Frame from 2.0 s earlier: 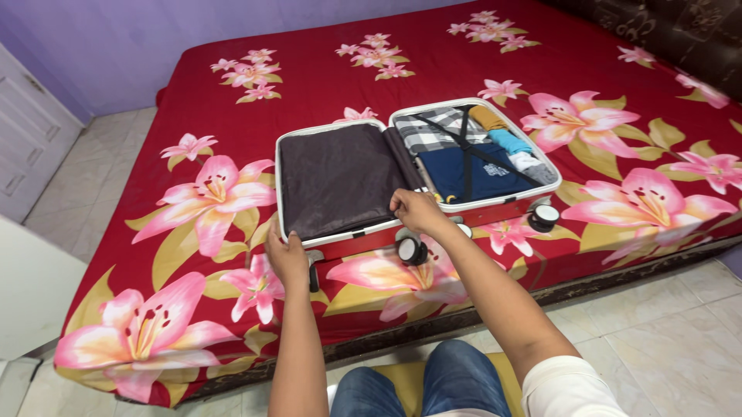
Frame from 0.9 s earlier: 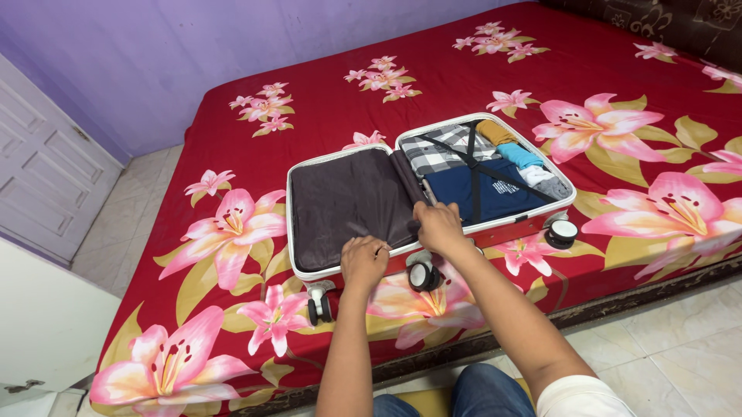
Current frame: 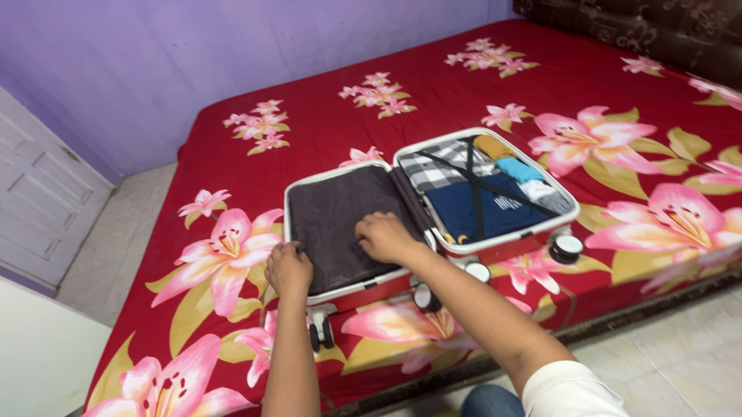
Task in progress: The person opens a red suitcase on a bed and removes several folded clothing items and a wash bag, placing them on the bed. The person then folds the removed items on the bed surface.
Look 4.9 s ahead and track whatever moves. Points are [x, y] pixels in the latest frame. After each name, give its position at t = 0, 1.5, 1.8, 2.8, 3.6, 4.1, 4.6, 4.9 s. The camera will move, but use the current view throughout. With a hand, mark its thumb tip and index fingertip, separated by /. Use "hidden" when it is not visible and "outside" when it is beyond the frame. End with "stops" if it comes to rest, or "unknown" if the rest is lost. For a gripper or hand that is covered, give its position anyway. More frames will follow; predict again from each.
dark fabric divider flap: [344, 226] [357, 225] [358, 225] [351, 212] stops
left hand: [304, 253]/[297, 243] [298, 259]/[279, 249] [297, 256]/[282, 248] [298, 229]/[279, 214] [292, 206]/[280, 194] [290, 202]/[280, 194] [291, 196]/[284, 184] [291, 201]/[284, 185]
right hand: [364, 243]/[363, 237] [287, 238]/[289, 237] [290, 240]/[288, 235] [287, 206]/[290, 206] [286, 189]/[286, 184] [284, 175]/[286, 173] [288, 169]/[287, 165] [293, 168]/[293, 168]

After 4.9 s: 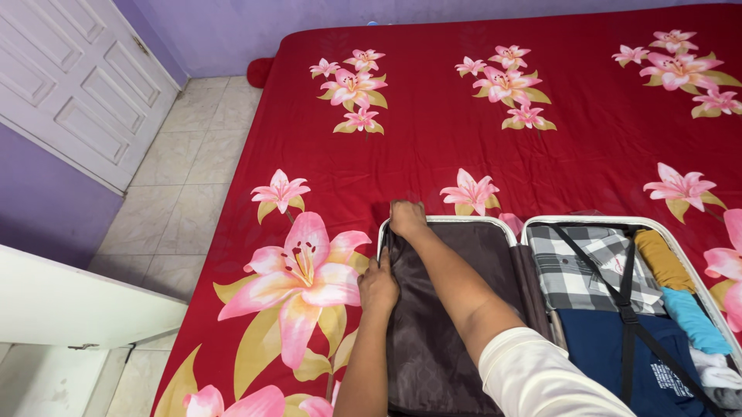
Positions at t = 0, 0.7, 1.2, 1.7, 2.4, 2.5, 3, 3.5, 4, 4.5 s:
black buckle strap: [631, 336] [631, 336] [631, 336] [631, 336] [631, 336] [631, 336] [631, 336] [631, 336] [612, 331] [603, 330]
left hand: [389, 275]/[383, 249] [395, 242]/[383, 227] [400, 244]/[387, 228] [475, 263]/[464, 240] [478, 271]/[464, 248] [477, 274]/[462, 252] [467, 275]/[456, 253] [556, 313]/[558, 293] [663, 321]/[627, 316] [655, 315]/[628, 311]
right hand: [394, 215]/[393, 213] [406, 214]/[406, 210] [475, 209]/[477, 212] [499, 227]/[500, 217] [512, 278]/[516, 255] [516, 278]/[521, 257] [521, 296]/[522, 276] [648, 329]/[648, 316] [670, 349]/[673, 338] [671, 354]/[674, 346]

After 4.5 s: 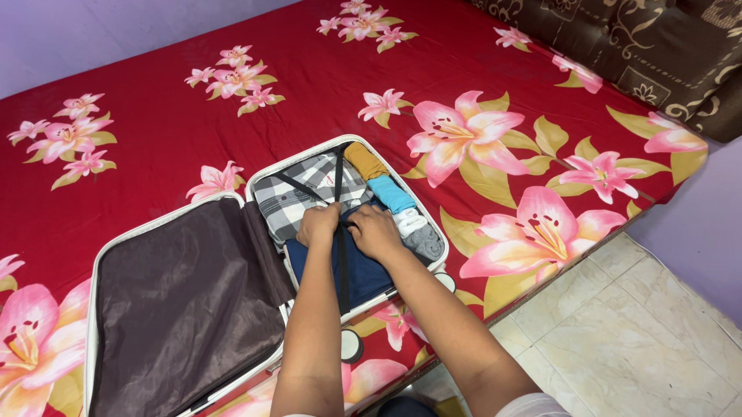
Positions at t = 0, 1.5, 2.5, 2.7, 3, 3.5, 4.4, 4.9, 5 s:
black buckle strap: [342, 241] [387, 311] [395, 309] stops
black buckle strap: [332, 197] [318, 184] [318, 184] [313, 178] [311, 175] [292, 148] [302, 155] stops
left hand: [338, 206]/[330, 214] [371, 349]/[373, 345] [287, 203]/[282, 186] [285, 184]/[284, 172] [286, 174]/[284, 173] [275, 159]/[255, 138] [221, 209]/[216, 200] [135, 324]/[117, 314] [130, 342]/[108, 335]
right hand: [350, 229]/[350, 222] [423, 326]/[414, 319] [345, 183]/[340, 171] [335, 172]/[327, 158] [328, 161]/[328, 159] [312, 151]/[309, 126] [270, 202]/[268, 189] [230, 291]/[224, 272] [222, 319]/[220, 296]

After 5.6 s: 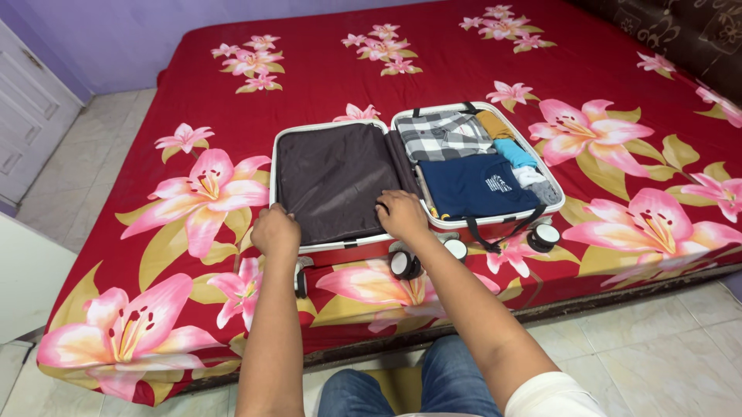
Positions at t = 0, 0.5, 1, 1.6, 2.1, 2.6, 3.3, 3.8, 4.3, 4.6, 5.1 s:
red hard-shell suitcase: [410, 185] [410, 185] [410, 185] [410, 185] [410, 185] [410, 185] [429, 181] [463, 184] [517, 177] [517, 177] [532, 170]
dark fabric divider flap: [336, 185] [356, 182] [361, 154] [397, 142] [461, 166] [468, 161] [565, 155] stops
left hand: [292, 214]/[282, 215] [345, 182]/[327, 174] [387, 207]/[370, 192] [438, 201]/[415, 173] [551, 206]/[543, 173] [442, 207]/[434, 193] [453, 223]/[451, 218] [495, 225]/[491, 223] [544, 222]/[540, 218] [547, 225]/[543, 223] [504, 173]/[499, 169]
right hand: [378, 208]/[380, 200] [382, 195]/[381, 192] [343, 174]/[347, 159] [416, 123]/[417, 129] [515, 150]/[512, 145] [533, 165]/[540, 146] [523, 216]/[528, 210] [563, 214]/[569, 209] [620, 217]/[627, 213] [618, 225]/[625, 218] [557, 171]/[557, 164]

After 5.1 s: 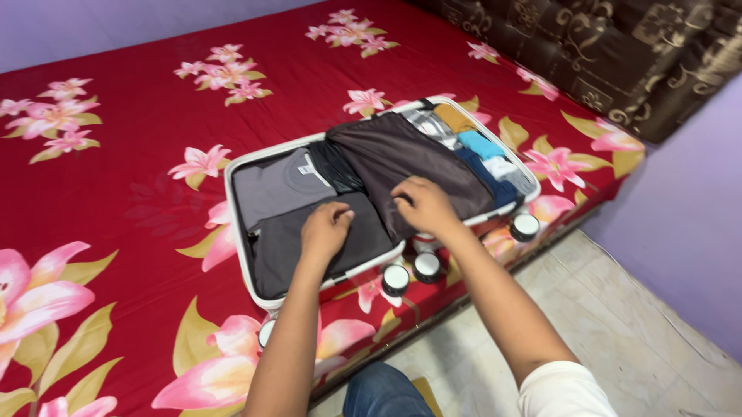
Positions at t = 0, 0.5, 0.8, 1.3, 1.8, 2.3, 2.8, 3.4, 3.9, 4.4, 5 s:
black wash bag: [335, 167] [326, 157] [327, 152] [326, 146] [312, 156] [227, 227] [130, 362] [131, 403] [165, 368] [160, 359] [70, 373]
left hand: [350, 215]/[347, 209] [331, 180]/[323, 174] [332, 181]/[324, 173] [344, 187]/[331, 160] [287, 163]/[304, 166] [202, 222]/[187, 207] [85, 382]/[51, 388] [54, 407]/[36, 409] [82, 413]/[62, 394] outside/[74, 413] outside
right hand: [399, 202]/[397, 194] [349, 187]/[350, 176] [349, 165]/[350, 163] [343, 128]/[344, 124] [337, 146]/[335, 139] [261, 259]/[260, 236] [162, 323]/[164, 318] outside/[166, 392] [192, 321]/[195, 310] [196, 310]/[197, 305] [107, 329]/[105, 321]

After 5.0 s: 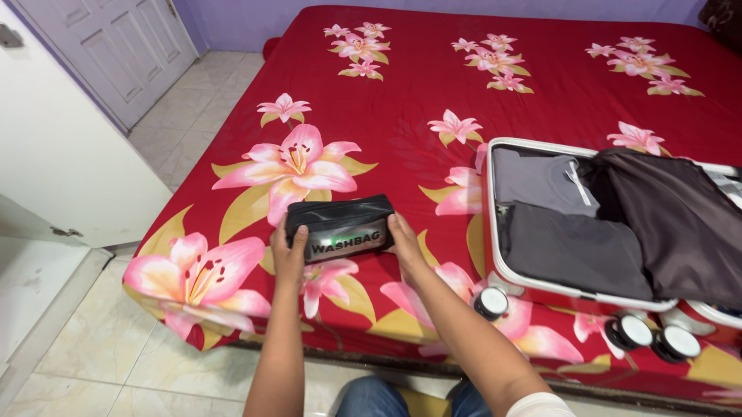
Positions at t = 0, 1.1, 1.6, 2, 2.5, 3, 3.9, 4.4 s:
black wash bag: [340, 229] [263, 127] [267, 133] [265, 130] [270, 124] stops
left hand: [303, 229]/[286, 215] [221, 115]/[218, 113] [225, 116]/[218, 113] [224, 116]/[213, 113] [247, 139]/[225, 121] [266, 196]/[254, 186] [473, 248]/[467, 232] [528, 268]/[512, 250]
right hand: [393, 215]/[382, 209] [287, 122]/[292, 115] [287, 135]/[295, 123] [286, 136]/[295, 122] [289, 148]/[301, 129] [311, 211]/[311, 194] [497, 284]/[486, 261] [653, 289]/[651, 271]

